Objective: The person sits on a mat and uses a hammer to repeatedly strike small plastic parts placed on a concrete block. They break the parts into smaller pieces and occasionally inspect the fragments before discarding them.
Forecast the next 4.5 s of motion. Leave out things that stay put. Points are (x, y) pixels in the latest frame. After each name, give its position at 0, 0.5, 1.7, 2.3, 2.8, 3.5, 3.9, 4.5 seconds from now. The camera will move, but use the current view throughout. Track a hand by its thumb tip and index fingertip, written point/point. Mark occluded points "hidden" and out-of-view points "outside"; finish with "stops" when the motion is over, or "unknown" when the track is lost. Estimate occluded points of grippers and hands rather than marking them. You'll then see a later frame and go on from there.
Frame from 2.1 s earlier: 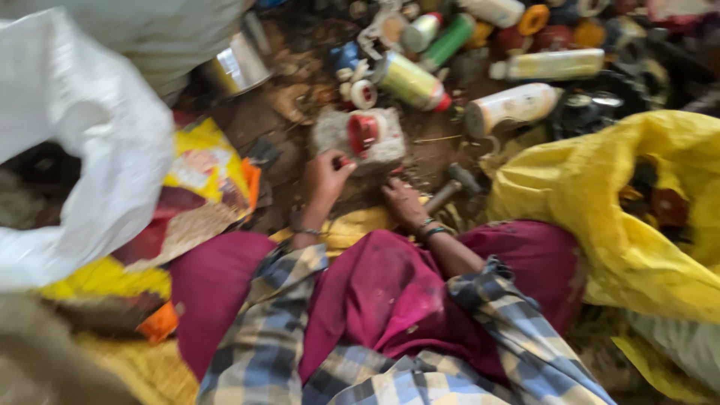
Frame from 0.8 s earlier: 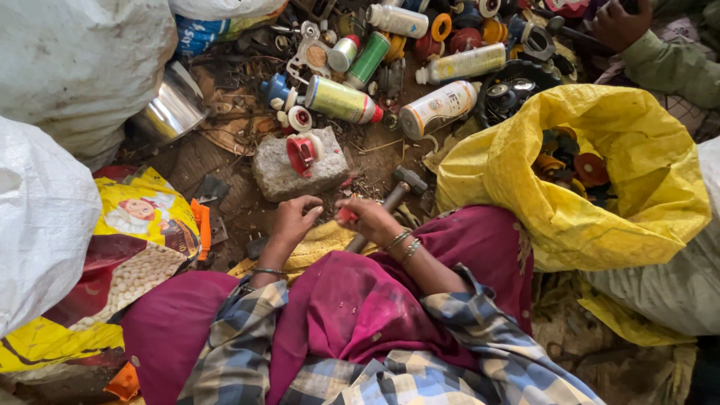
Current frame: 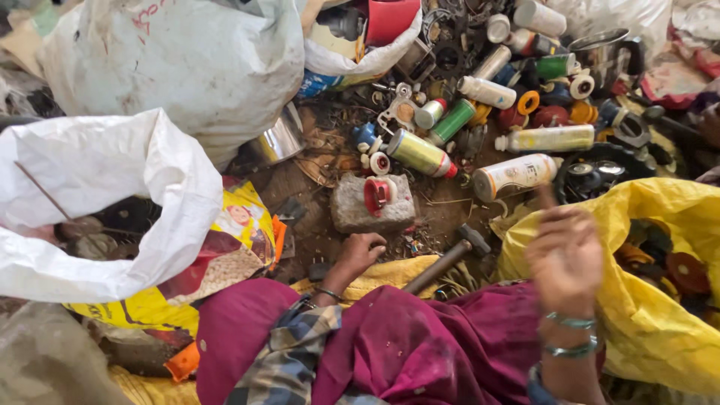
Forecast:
red and white plastic part: (379, 195) (379, 195) (389, 195) (402, 192) (390, 192) stops
left hand: (383, 248)/(383, 243) (367, 208)/(356, 183) (376, 187)/(378, 180) (393, 205)/(393, 189) (383, 196)/(382, 195) stops
right hand: (591, 201)/(549, 180) (419, 225)/(418, 208) (390, 209)/(398, 183) (419, 196)/(402, 203) (406, 197)/(399, 200) (385, 209)/(393, 187) stops

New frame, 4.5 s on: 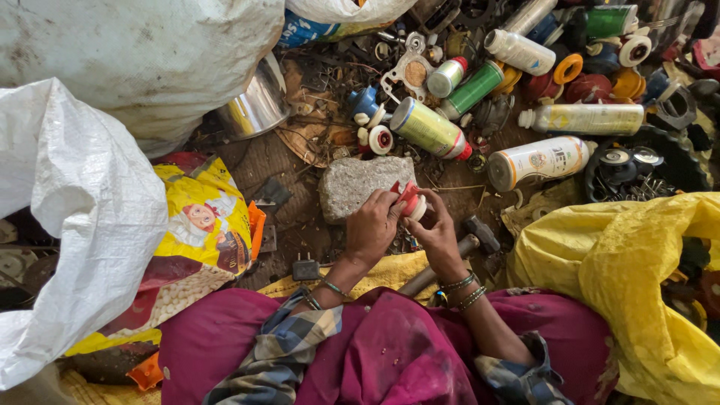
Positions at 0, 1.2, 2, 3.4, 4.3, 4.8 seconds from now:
red and white plastic part: (411, 202) (383, 187) (380, 184) (376, 184) (369, 189) (385, 193)
hammer with wooden handle: (441, 266) (453, 253) (459, 251) (455, 209) (400, 220) (440, 223)
left hand: (405, 203)/(398, 199) (378, 188)/(372, 182) (382, 197)/(374, 189) (383, 202)/(375, 196) (349, 186)/(366, 164) (367, 190)/(373, 176)
right hand: (403, 220)/(416, 190) (462, 239)/(469, 234) (453, 242)/(459, 241) (430, 232)/(466, 203) (399, 256)/(411, 219) (419, 245)/(446, 218)

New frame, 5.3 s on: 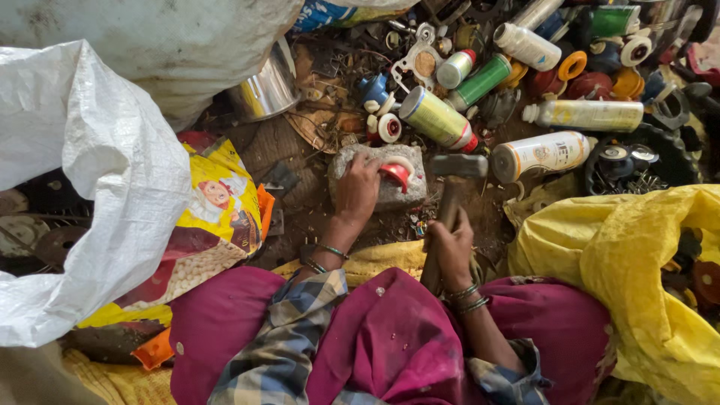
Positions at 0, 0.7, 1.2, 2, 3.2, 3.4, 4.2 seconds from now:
red and white plastic part: (396, 172) (375, 149) (357, 140) (363, 154) (431, 192) (424, 191) (407, 188)
hammer with wooden handle: (449, 206) (462, 226) stops
red plastic shard: hidden (365, 194) (360, 198) outside hidden hidden hidden
left hand: (376, 175)/(380, 163) (363, 157)/(361, 151) (347, 145)/(344, 147) (355, 156)/(351, 152) (427, 196)/(419, 186) (422, 190)/(411, 188) (398, 173)/(393, 175)
right hand: (433, 226)/(444, 209) (473, 210)/(450, 187) (365, 194)/(365, 177) outside (449, 184)/(424, 196) (443, 183)/(415, 188) (431, 196)/(432, 177)

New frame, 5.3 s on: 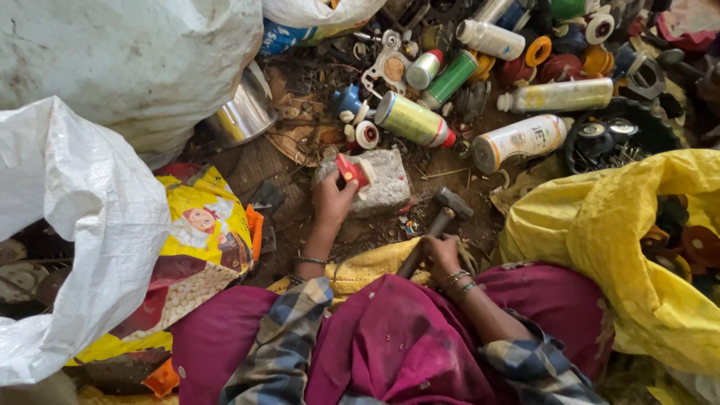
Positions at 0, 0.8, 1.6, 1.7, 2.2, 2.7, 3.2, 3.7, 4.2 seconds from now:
red and white plastic part: (353, 172) (363, 175) (364, 172) (363, 171) (361, 172) (362, 171) (367, 170) (368, 171) (371, 177)
hammer with wooden handle: (435, 228) (445, 222) (477, 185) (459, 185) (503, 196) (534, 194) (457, 188) (425, 195) (423, 204)
left hand: (356, 178)/(350, 173) (362, 183)/(355, 179) (362, 181)/(354, 178) (362, 181)/(355, 177) (362, 180)/(354, 178) (362, 180)/(354, 177) (367, 183)/(360, 179) (367, 179)/(358, 175) (372, 186)/(361, 184)
right hand: (424, 234)/(431, 235) (434, 217)/(436, 212) (435, 213)/(465, 187) (422, 211)/(445, 186) (448, 214)/(472, 201) (477, 217)/(508, 200) (428, 219)/(453, 190) (411, 222)/(420, 199) (408, 217)/(420, 205)

